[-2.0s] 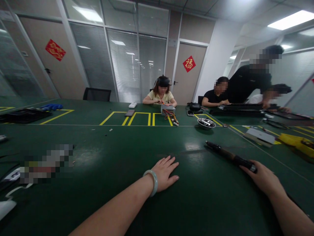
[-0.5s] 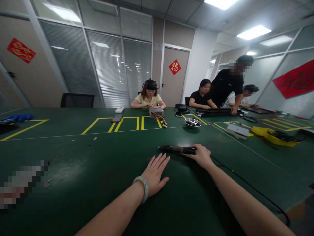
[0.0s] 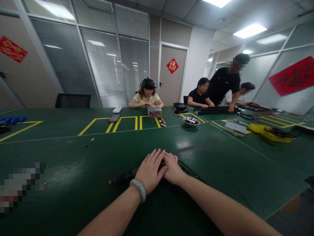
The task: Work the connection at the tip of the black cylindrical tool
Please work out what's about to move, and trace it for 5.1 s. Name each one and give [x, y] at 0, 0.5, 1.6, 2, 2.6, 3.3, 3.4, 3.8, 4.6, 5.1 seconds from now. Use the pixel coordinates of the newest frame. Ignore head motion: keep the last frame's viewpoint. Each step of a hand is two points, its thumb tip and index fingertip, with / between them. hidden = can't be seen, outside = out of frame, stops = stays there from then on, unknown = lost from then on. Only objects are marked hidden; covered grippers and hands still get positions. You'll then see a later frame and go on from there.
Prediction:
black corded electric screwdriver: [136, 173] [137, 173] [128, 176] stops
left hand: [166, 167]/[165, 152] [166, 171]/[166, 157] [152, 176]/[157, 164] [161, 174]/[163, 167] [161, 171]/[162, 169] stops
right hand: [162, 168]/[158, 159] [186, 173]/[186, 166] [174, 161]/[173, 162] [173, 162]/[173, 162] [175, 169]/[172, 170] [176, 159]/[173, 159] [179, 155]/[176, 155] [180, 152]/[178, 151] [173, 167]/[171, 167] [174, 168]/[171, 168]

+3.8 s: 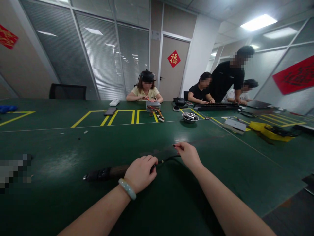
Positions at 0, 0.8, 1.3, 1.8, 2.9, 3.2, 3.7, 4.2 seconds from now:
right hand: [177, 147]/[174, 147] [169, 163]/[166, 163] [169, 164]/[166, 163] [171, 156]/[169, 156] [165, 162]/[164, 163] [165, 165]/[164, 165] stops

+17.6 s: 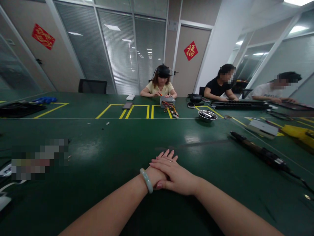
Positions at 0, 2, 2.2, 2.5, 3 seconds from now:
right hand: [159, 192]/[152, 164] [159, 191]/[152, 165] [159, 190]/[152, 164] [175, 155]/[174, 141] [256, 152]/[282, 154]

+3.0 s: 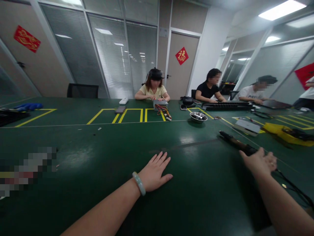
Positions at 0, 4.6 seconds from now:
black corded electric screwdriver: [242, 147] [157, 173]
right hand: [241, 149]/[261, 149] [180, 169]/[178, 154]

